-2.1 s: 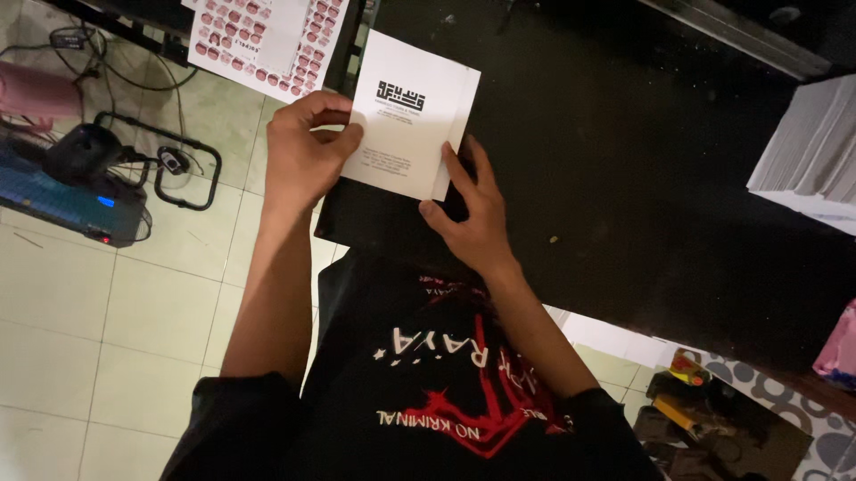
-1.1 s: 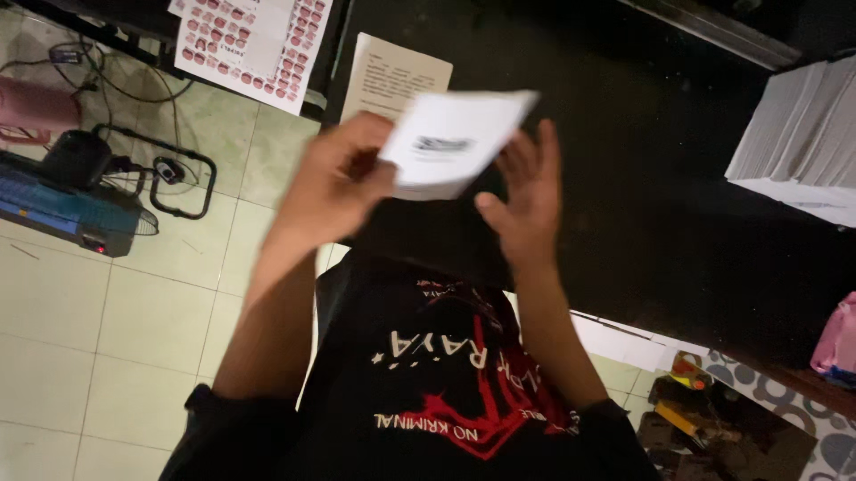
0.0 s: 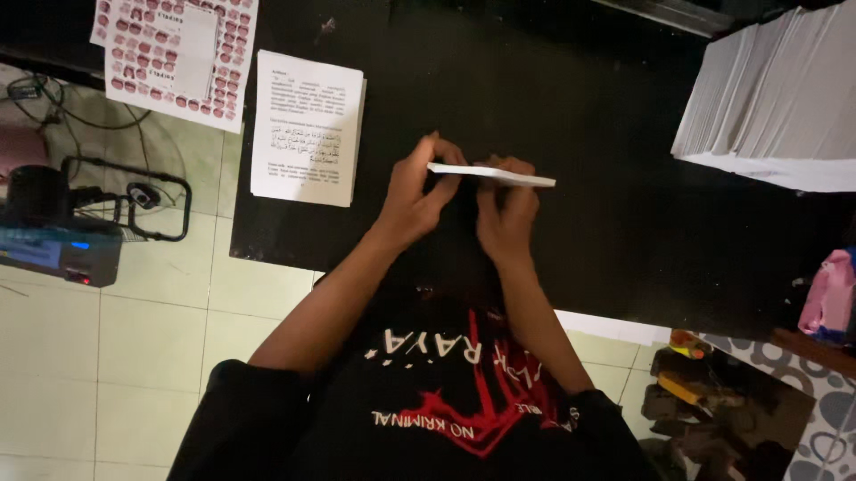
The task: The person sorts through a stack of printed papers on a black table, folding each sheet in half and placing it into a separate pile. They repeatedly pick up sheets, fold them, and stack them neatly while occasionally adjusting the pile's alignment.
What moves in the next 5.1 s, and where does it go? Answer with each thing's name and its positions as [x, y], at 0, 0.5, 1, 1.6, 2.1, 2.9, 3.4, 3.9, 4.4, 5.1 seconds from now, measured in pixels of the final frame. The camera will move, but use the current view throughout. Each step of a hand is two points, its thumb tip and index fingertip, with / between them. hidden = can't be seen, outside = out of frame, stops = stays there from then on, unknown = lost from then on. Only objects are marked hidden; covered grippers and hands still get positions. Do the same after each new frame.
bundle of pages with black logo cover: [491, 175] [494, 148] [476, 123] [453, 62] [434, 12] [437, 3] [435, 0] [434, 6] [439, 3] outside
left hand: [459, 176]/[456, 173] [465, 172]/[456, 155] [459, 160]/[450, 138] [454, 226]/[442, 188] [456, 250]/[456, 217] [453, 251]/[453, 218] [452, 249]/[453, 219] [452, 250]/[450, 225] [456, 251]/[452, 222] [460, 248]/[451, 226]
right hand: [491, 184]/[499, 173] [499, 197]/[524, 172] [493, 190]/[523, 152] [473, 124]/[502, 92] [447, 70]/[473, 38] [450, 60]/[476, 27] [451, 50]/[483, 18] [447, 54]/[479, 22] [452, 50]/[486, 16] [452, 49]/[483, 16]

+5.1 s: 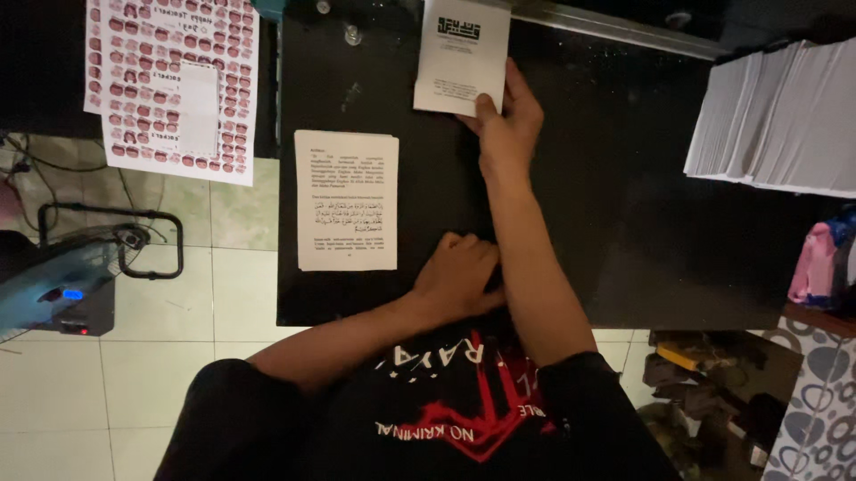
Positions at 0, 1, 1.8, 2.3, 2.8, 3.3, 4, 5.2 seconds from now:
bundle of pages with black logo cover: [461, 53] [495, 99] [642, 202] [632, 189] [627, 193] stops
left hand: [511, 297]/[497, 274] [509, 296]/[502, 281] [648, 254]/[644, 235] [435, 205]/[430, 203] [325, 216]/[304, 202] [311, 213]/[300, 198] [307, 218]/[294, 197] [307, 238]/[293, 219]
right hand: [484, 105]/[511, 70] [516, 171]/[550, 133] [653, 279]/[673, 253] [621, 267]/[631, 252] [417, 290]/[427, 222] [389, 297]/[400, 224] [391, 285]/[402, 220] [383, 291]/[398, 219]

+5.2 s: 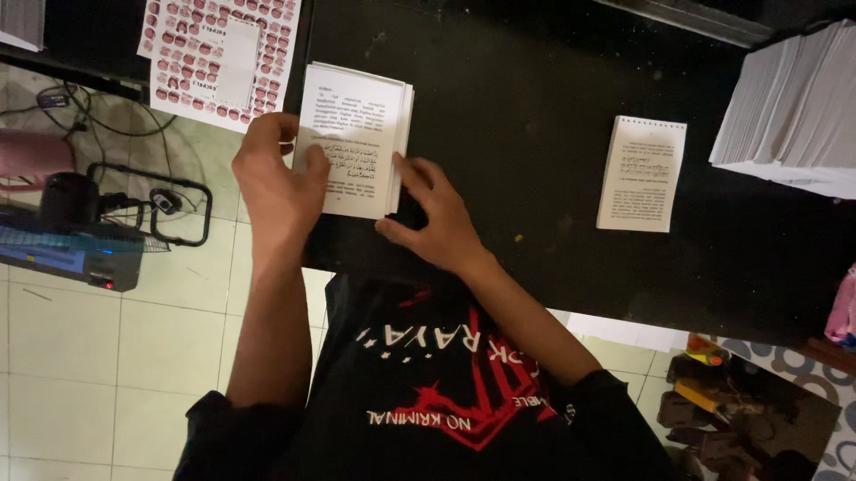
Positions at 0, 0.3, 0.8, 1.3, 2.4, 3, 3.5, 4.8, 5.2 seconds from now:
bundle of printed text pages: [350, 140] [445, 154] [515, 197] [520, 182] [522, 159] [516, 103] [484, 27] [488, 14] [491, 12]
left hand: [313, 160]/[300, 135] [398, 183]/[396, 163] [497, 204]/[496, 167] [504, 190]/[497, 178] [498, 189]/[494, 175] [479, 159]/[465, 128] [268, 90]/[262, 85] [319, 153]/[322, 166] [332, 158]/[333, 163]
right hand: [381, 228]/[404, 158] [452, 208]/[504, 134] [508, 208]/[533, 173] [516, 198]/[531, 179] [525, 201]/[545, 178] [528, 176]/[561, 136] [499, 87]/[527, 53] [502, 67]/[530, 28] [505, 68]/[535, 35]

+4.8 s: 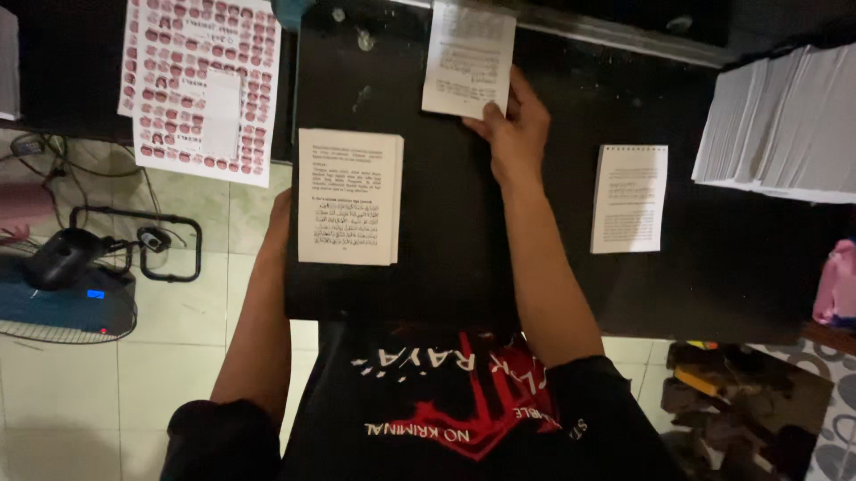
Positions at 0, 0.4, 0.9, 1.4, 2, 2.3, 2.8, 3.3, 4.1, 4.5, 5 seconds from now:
bundle of printed text pages: [468, 57] [470, 54] [469, 55] [523, 145] [605, 186] [735, 176] [642, 193] stops
bundle of printed text pages: [348, 196] [348, 196] [348, 196] [348, 196] [348, 196] [348, 196] [348, 196] [348, 193] [293, 193] [321, 199] [337, 198]
left hand: [311, 198]/[315, 211] [327, 209]/[328, 213] [192, 219]/[207, 215] [477, 235]/[456, 203] [619, 243]/[622, 227] [562, 219]/[553, 202] [310, 219]/[287, 203] [307, 208]/[300, 193] [265, 212]/[257, 195] [299, 220]/[290, 197] [309, 223]/[293, 193]
right hand: [487, 110]/[510, 71] [490, 111]/[515, 76] [494, 123]/[513, 83] [559, 227]/[589, 179] [628, 264]/[635, 222] [713, 258]/[737, 241] [549, 268]/[551, 243] [389, 274]/[398, 208] [400, 244]/[411, 200] [388, 253]/[398, 205] [383, 255]/[395, 201]

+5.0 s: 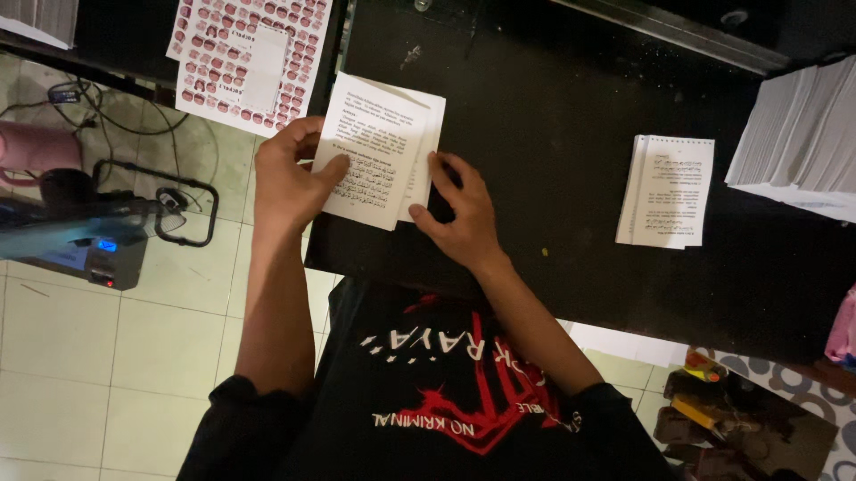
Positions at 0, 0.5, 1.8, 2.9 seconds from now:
bundle of printed text pages: [373, 151] [375, 148] [540, 192] [543, 168]
left hand: [347, 166]/[335, 134] [345, 164]/[337, 127] [540, 207]/[536, 196] [529, 204]/[530, 183]
right hand: [413, 211]/[432, 158] [409, 214]/[429, 160] [540, 213]/[554, 198] [548, 220]/[589, 189]

